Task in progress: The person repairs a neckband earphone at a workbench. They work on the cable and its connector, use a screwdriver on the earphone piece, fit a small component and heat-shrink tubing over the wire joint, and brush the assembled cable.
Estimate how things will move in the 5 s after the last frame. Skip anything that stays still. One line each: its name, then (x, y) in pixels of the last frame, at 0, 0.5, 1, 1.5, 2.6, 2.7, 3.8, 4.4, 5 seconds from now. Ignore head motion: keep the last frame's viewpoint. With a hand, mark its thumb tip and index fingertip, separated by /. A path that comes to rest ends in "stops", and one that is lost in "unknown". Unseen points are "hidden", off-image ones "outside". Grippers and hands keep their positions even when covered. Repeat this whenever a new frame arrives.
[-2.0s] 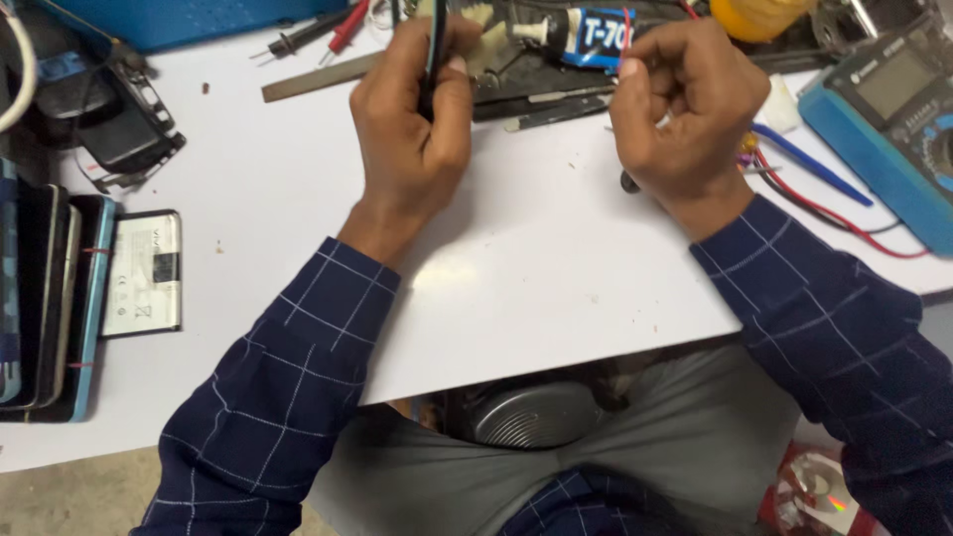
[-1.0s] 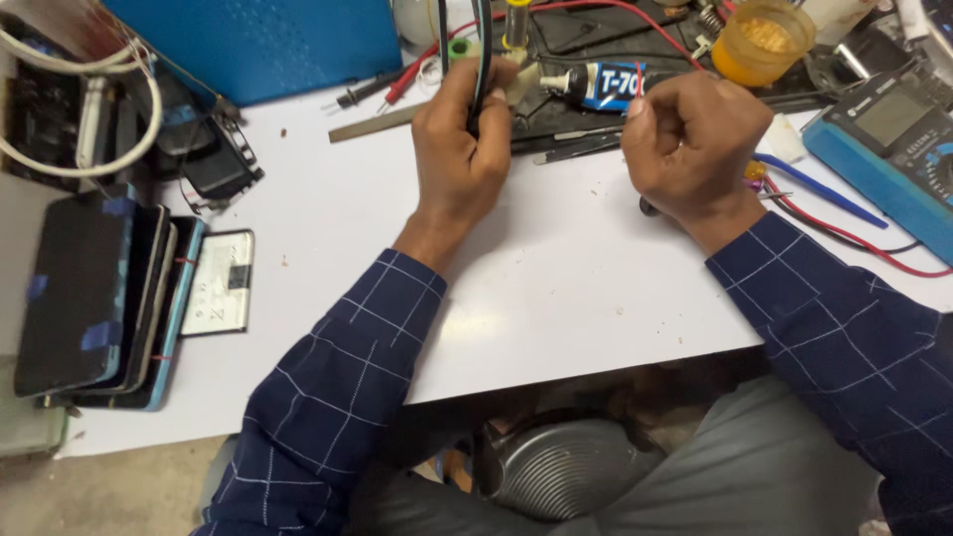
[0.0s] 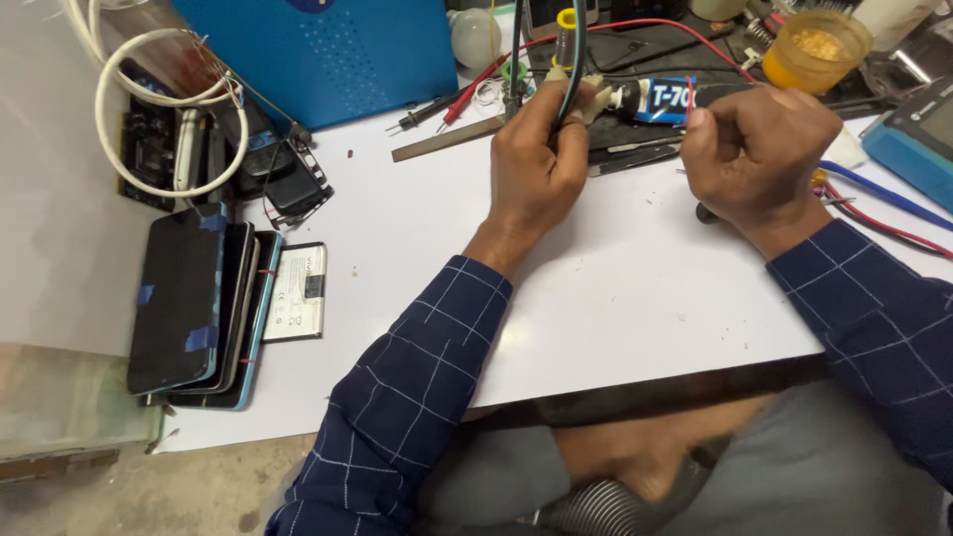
teal and black neckband earphone: (578, 30) outside outside outside outside outside (594, 53) (530, 82) (538, 100)
pale green cloth rag: (591, 98) (590, 117) (583, 129) (584, 132) (581, 124) (578, 123) (616, 168) (610, 183) (614, 229)
left hand: (571, 115)/(585, 93) (567, 135)/(580, 111) (566, 153)/(581, 132) (567, 162)/(581, 142) (581, 163)/(594, 129) (585, 159)/(595, 127) (589, 142)/(585, 138) (591, 148)/(611, 154) (589, 157)/(594, 185)
right hand: (693, 101)/(712, 131) (703, 113)/(716, 137) (705, 140)/(720, 158) (679, 180)/(693, 188) (649, 277)/(666, 263) (656, 278)/(671, 264) (614, 205)/(621, 157) (616, 189)/(612, 166) (611, 240)/(620, 241)

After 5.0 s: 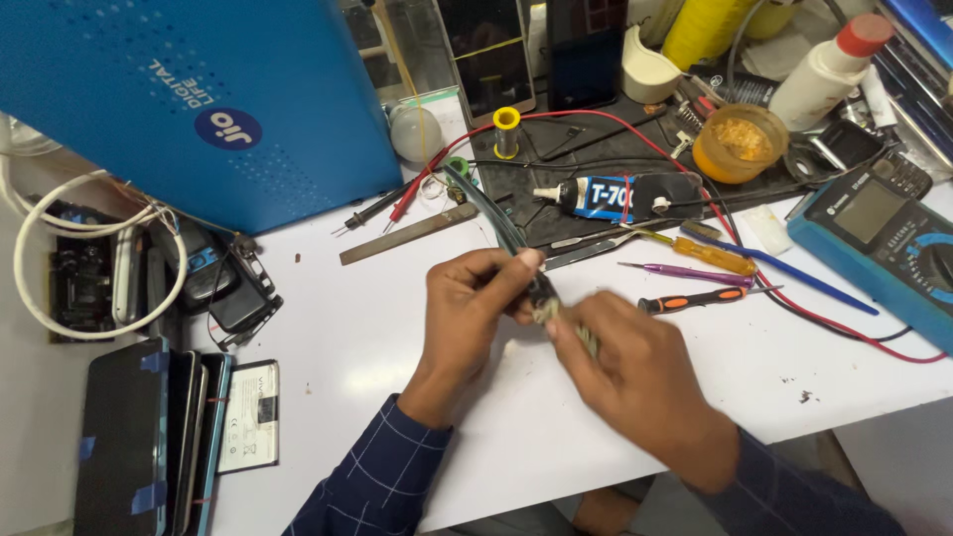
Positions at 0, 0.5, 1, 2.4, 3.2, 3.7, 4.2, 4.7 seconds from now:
teal and black neckband earphone: (479, 198) (437, 212) (436, 176) (606, 331) (540, 326) (370, 356) (381, 357) (416, 376)
pale green cloth rag: (563, 319) (548, 336) (638, 322) (680, 274) (610, 346) (651, 204) (598, 261) (571, 322)
left hand: (532, 256)/(540, 278) (516, 290)/(512, 281) (428, 335)/(434, 323) (485, 444)/(466, 442) (528, 387)/(521, 365) (534, 392)/(528, 356) (514, 367)/(507, 325) (524, 394)/(535, 360)
right hand: (560, 331)/(570, 329) (559, 356)/(554, 326) (665, 330)/(658, 310) (698, 211)/(660, 222) (635, 329)/(608, 312) (656, 247)/(660, 194) (614, 277)/(608, 264) (579, 337)/(580, 307)

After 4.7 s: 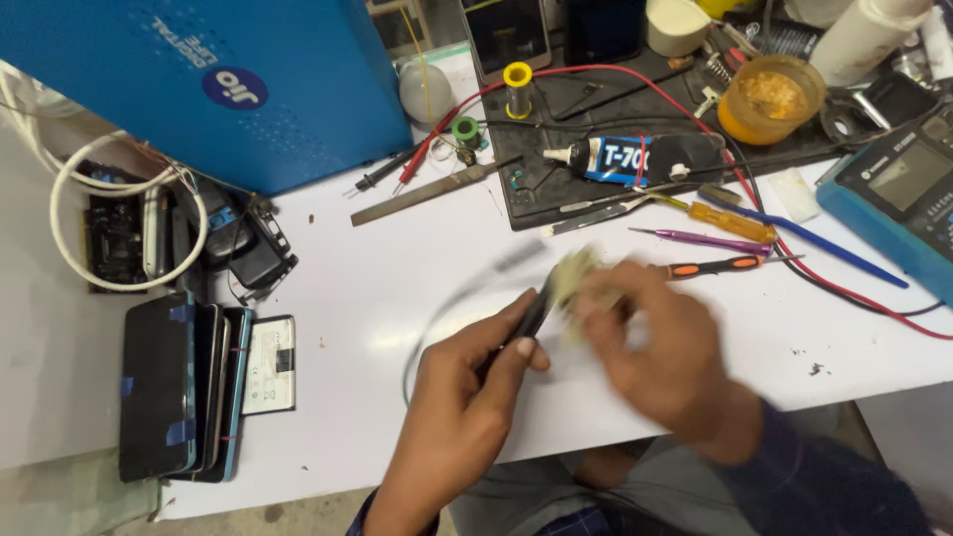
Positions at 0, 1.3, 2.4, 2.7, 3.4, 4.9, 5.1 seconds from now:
teal and black neckband earphone: (421, 335) (446, 314) (410, 320) (376, 294) (417, 165) (529, 117) (530, 115)
pale green cloth rag: (576, 287) (554, 348) (674, 169) (715, 134) stops
left hand: (525, 356)/(539, 324) (551, 362)/(533, 304) (533, 368)/(537, 342) (542, 373)/(548, 334) (511, 385)/(493, 365) (573, 285)/(582, 282) (570, 284)/(580, 281)
right hand: (582, 302)/(585, 272) (596, 337)/(560, 331) (692, 189)/(689, 165) (698, 222)/(711, 166) (658, 343)/(636, 328) (632, 355)/(619, 327) (625, 352)/(613, 325)

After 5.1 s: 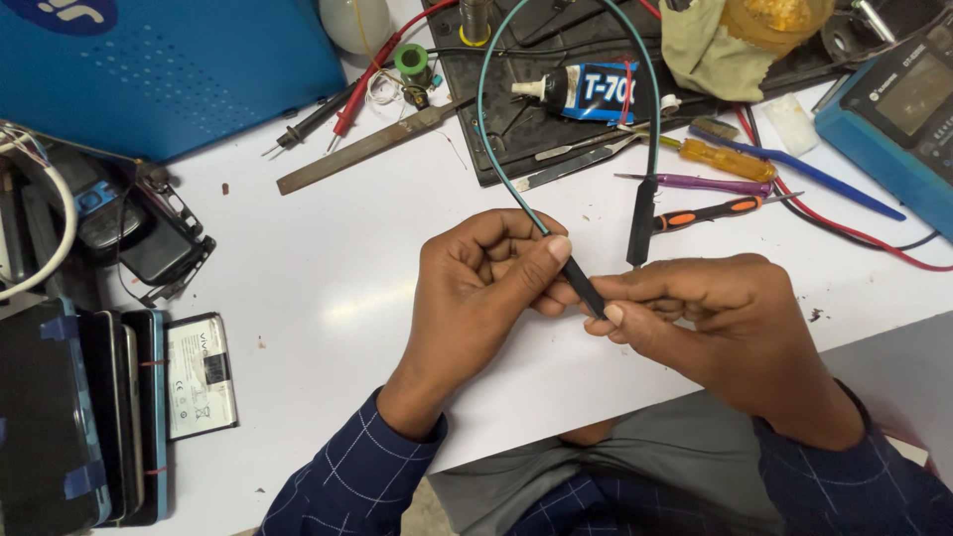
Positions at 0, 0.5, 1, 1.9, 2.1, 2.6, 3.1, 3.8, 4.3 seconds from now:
teal and black neckband earphone: (494, 37) (512, 29) (516, 25) (364, 52) (348, 115) (366, 166) (360, 185) (363, 196) (358, 187)
orange and black screwdriver: (710, 213) (710, 213) (710, 213) (710, 213) (710, 213) (698, 220) (775, 216) (764, 256) (679, 300)
left hand: (557, 246)/(565, 241) (555, 247)/(561, 241) (555, 245)/(558, 230) (465, 253)/(452, 238) (451, 286)/(437, 280) (485, 327)/(488, 294) (565, 332)/(551, 289) (621, 339)/(611, 343) (530, 319)/(528, 306)
right hand: (618, 316)/(602, 287) (605, 319)/(591, 297) (584, 304)/(581, 290) (734, 170)/(730, 148) (721, 164)/(722, 137) (675, 231)/(670, 204) (819, 181)/(780, 199) (768, 240)/(726, 257) (635, 297)/(628, 281)

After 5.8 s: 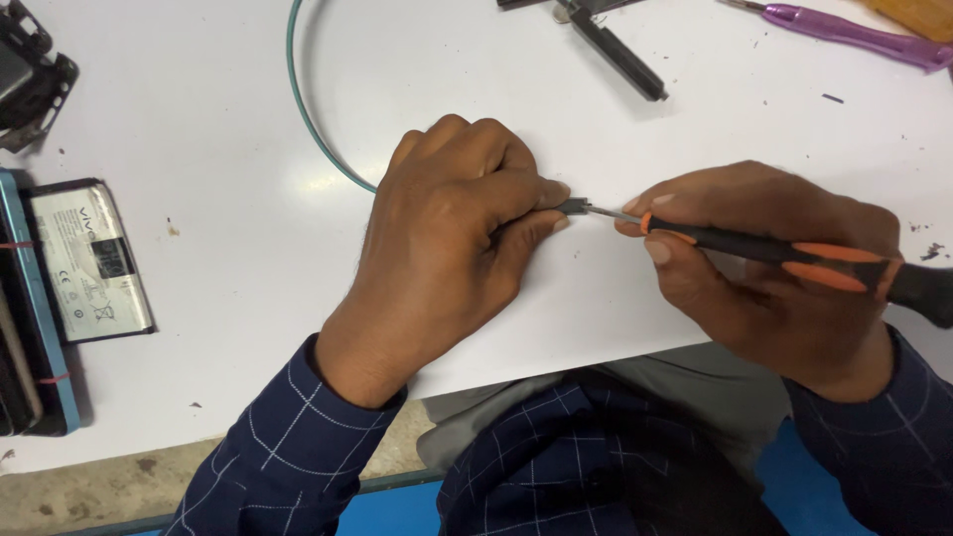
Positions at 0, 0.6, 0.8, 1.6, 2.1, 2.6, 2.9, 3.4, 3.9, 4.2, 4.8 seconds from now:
teal and black neckband earphone: (293, 60) (291, 52) (293, 46) (289, 16) (289, 23) (292, 9) (295, 9) outside outside outside outside
orange and black screwdriver: (774, 252) (782, 187) (783, 212) (717, 223) (707, 262) (696, 213) (678, 218) (669, 242) (679, 289) (679, 258) (754, 83)
left hand: (566, 223)/(560, 204) (565, 227)/(564, 207) (565, 226)/(566, 189) (505, 211)/(494, 203) (503, 212)/(495, 201) (510, 215)/(498, 199) (510, 215)/(498, 194) (461, 202)/(477, 193) (462, 195)/(477, 190) (467, 204)/(478, 199) (519, 221)/(502, 202)
right hand: (650, 240)/(663, 201) (666, 207)/(673, 180) (661, 222)/(658, 197) (614, 216)/(620, 192) (622, 249)/(616, 226) (599, 217)/(599, 193) (577, 224)/(575, 199) (574, 239)/(557, 202) (584, 257)/(572, 224) (571, 241)/(567, 203) (711, 132)/(774, 164)

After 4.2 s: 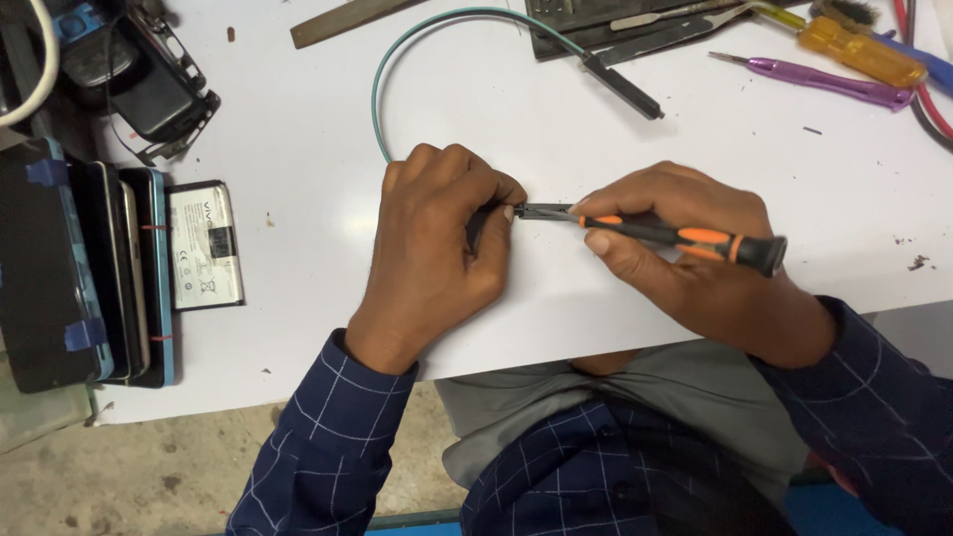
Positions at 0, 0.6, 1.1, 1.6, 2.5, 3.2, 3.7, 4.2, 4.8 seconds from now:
teal and black neckband earphone: (392, 52) (394, 41) (441, 39) (403, 52) (390, 48) (388, 77) (366, 79) (334, 53) (599, 75)
orange and black screwdriver: (673, 238) (743, 117) (603, 82) (603, 82) (603, 82) (603, 82) (603, 82) (780, 81) outside
small black earphone casing cover: hidden hidden (672, 93) (657, 115) (637, 132) (598, 162) (698, 89) stops
left hand: (504, 215)/(513, 211) (547, 230)/(533, 214) (614, 141)/(600, 140) (610, 152)/(616, 164) (616, 153)/(619, 156) (588, 126)/(599, 149) (563, 152)/(572, 118) (507, 110)/(500, 70) (540, 100)/(537, 33)
right hand: (591, 247)/(589, 215) (720, 165)/(778, 193) (644, 129)/(629, 141) (643, 149)/(628, 140) (655, 133)/(632, 130) (634, 151)/(615, 140) (709, 129)/(726, 86) (769, 157)/(773, 134) (834, 122)/(866, 29)

